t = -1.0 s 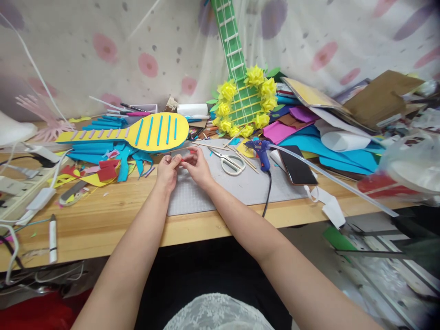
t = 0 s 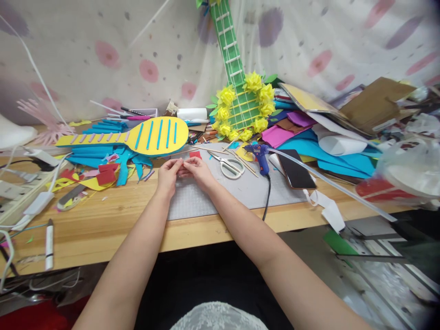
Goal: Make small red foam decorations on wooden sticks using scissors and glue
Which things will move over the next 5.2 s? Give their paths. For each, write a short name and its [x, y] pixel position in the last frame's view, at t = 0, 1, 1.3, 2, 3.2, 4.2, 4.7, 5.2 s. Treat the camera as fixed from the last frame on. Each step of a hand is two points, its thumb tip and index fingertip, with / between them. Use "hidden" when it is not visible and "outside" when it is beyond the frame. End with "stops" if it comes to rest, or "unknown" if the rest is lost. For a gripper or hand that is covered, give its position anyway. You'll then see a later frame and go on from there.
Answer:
left hand: [183, 159]/[182, 160] [179, 154]/[182, 158] [181, 156]/[182, 164] [186, 159]/[183, 164] [181, 160]/[181, 162] [187, 168]/[190, 168] [187, 168]/[187, 170] [170, 158]/[176, 166]

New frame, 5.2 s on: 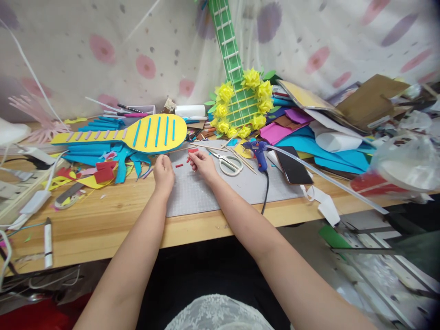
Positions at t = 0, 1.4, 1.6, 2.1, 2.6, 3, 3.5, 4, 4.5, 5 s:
small stick wrapped in red foam: [188, 160] [189, 161] [189, 161] [188, 163] [189, 161] [187, 159] [187, 160] [187, 163] [187, 162] [178, 161]
left hand: [169, 155]/[175, 163] [179, 157]/[180, 163] [187, 163]/[188, 162] [186, 166]/[188, 166] [170, 157]/[174, 165] [190, 162]/[185, 158] [187, 160]/[186, 160] [192, 164]/[190, 163] [190, 163]/[188, 163] [176, 159]/[178, 157]
right hand: [188, 151]/[190, 159] [187, 153]/[191, 160] [185, 154]/[191, 160] [184, 157]/[192, 163] [186, 153]/[190, 161] [185, 154]/[188, 160] [186, 154]/[187, 158] [194, 148]/[192, 154] [188, 158]/[188, 157] [222, 159]/[225, 153]

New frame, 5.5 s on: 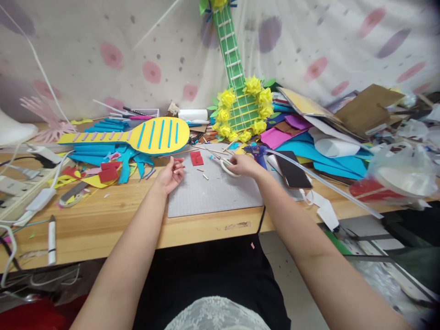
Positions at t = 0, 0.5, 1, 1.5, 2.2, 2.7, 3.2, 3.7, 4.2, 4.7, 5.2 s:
white-handled scissors: [223, 162] [207, 162] [204, 162] [204, 162] [204, 161] [204, 160] [205, 161] [205, 160] [205, 158] [206, 152] [213, 160]
small stick wrapped in red foam: [178, 161] [179, 162] [180, 163] [180, 163] [181, 163] [181, 162] [182, 163] [182, 162] [182, 162] [183, 162] [187, 163]
left hand: [173, 157]/[182, 159] [175, 158]/[181, 161] [176, 160]/[177, 164] [176, 160]/[178, 163] [178, 159]/[178, 165] [178, 159]/[178, 163] [178, 159]/[177, 165] [177, 159]/[177, 166] [178, 159]/[177, 166] [180, 160]/[182, 161] [191, 166]/[188, 160]
right hand: [228, 167]/[230, 166] [213, 166]/[215, 159] [210, 166]/[212, 159] [209, 164]/[211, 158] [213, 163]/[212, 158] [211, 164]/[212, 157] [213, 162]/[212, 157] [213, 161]/[212, 155] [212, 159]/[212, 155] [213, 156]/[215, 152] [211, 165]/[218, 163]

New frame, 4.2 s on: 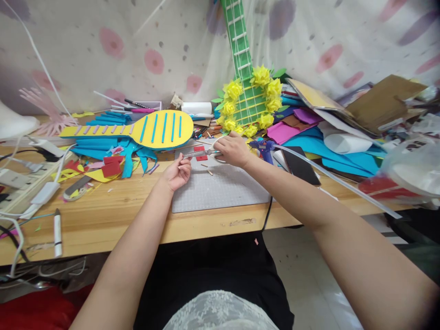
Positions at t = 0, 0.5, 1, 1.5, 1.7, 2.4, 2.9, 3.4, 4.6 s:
white-handled scissors: [210, 153] [211, 146] [218, 155] [215, 162] [215, 163] [225, 153] [225, 155] [226, 154] [238, 158]
small stick wrapped in red foam: [186, 157] [187, 157] [191, 157] [195, 160] [194, 160] [170, 153] [181, 159] stops
left hand: [182, 153]/[181, 160] [184, 155]/[186, 156] [196, 161]/[192, 154] [198, 161]/[199, 159] [198, 160]/[197, 161] [171, 151]/[169, 147] [182, 161]/[183, 157] [178, 152]/[179, 158] [180, 153]/[181, 158]
right hand: [217, 155]/[217, 150] [217, 151]/[220, 147] [215, 160]/[223, 158] [213, 170]/[221, 163] [212, 171]/[220, 164] [224, 157]/[230, 158] [225, 159]/[230, 159] [227, 158]/[233, 156] [199, 152]/[200, 150]

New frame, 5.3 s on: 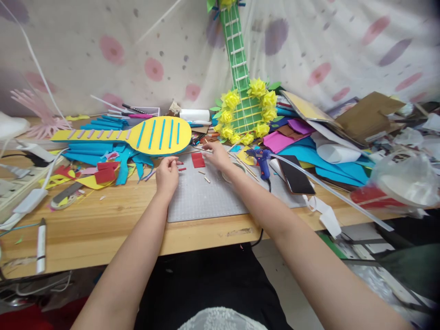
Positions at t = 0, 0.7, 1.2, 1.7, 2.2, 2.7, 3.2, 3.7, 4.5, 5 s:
red foam rectangle: [199, 162] [197, 161] [201, 160] [201, 159] [185, 149] [200, 170] [213, 164] stops
red foam square: [197, 156] [197, 156] [201, 155] [206, 154] [208, 145] [208, 154] stops
short wooden stick: [201, 172] [201, 172] [201, 172] [201, 172] [201, 172] [201, 172] [202, 172] [181, 160] [186, 162] [180, 161]
left hand: [174, 161]/[178, 159] [187, 162]/[187, 166] [196, 158]/[192, 157] [200, 161]/[192, 152] [180, 151]/[175, 143] [198, 164]/[197, 154] [201, 171]/[201, 171] [184, 155]/[181, 154] [191, 159]/[185, 157] [183, 155]/[182, 156]
right hand: [204, 153]/[201, 148] [200, 165]/[200, 163] [205, 158]/[205, 160] [211, 153]/[209, 155] [209, 151]/[208, 152] [199, 162]/[192, 157] [214, 160]/[217, 160] [213, 159]/[213, 158] stops

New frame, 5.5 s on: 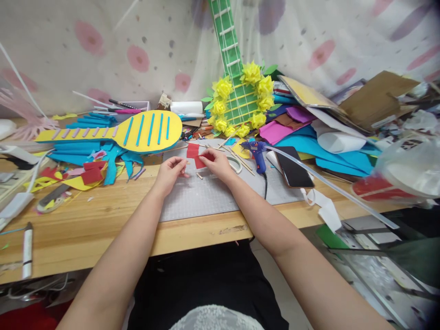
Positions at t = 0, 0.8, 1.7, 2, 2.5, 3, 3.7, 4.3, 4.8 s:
blue hot glue gun: [256, 151] [256, 151] [256, 151] [256, 151] [256, 151] [256, 151] [256, 151] [262, 147] [275, 133]
short wooden stick: [184, 162] [188, 161] [187, 161] [190, 163] [190, 162] [183, 161] [176, 159] stops
left hand: [189, 161]/[187, 163] [190, 165]/[189, 156] [192, 165]/[186, 155] [195, 167]/[191, 156] [194, 167]/[191, 157] [187, 162]/[184, 157] [178, 157]/[173, 154] [179, 157]/[175, 157] [177, 155]/[175, 157]
right hand: [200, 157]/[200, 157] [196, 160]/[196, 161] [202, 156]/[201, 156] [201, 156]/[199, 155] [201, 157]/[199, 155] [198, 165]/[196, 157] [247, 169]/[253, 173] [255, 150]/[256, 152] [267, 132]/[265, 136]

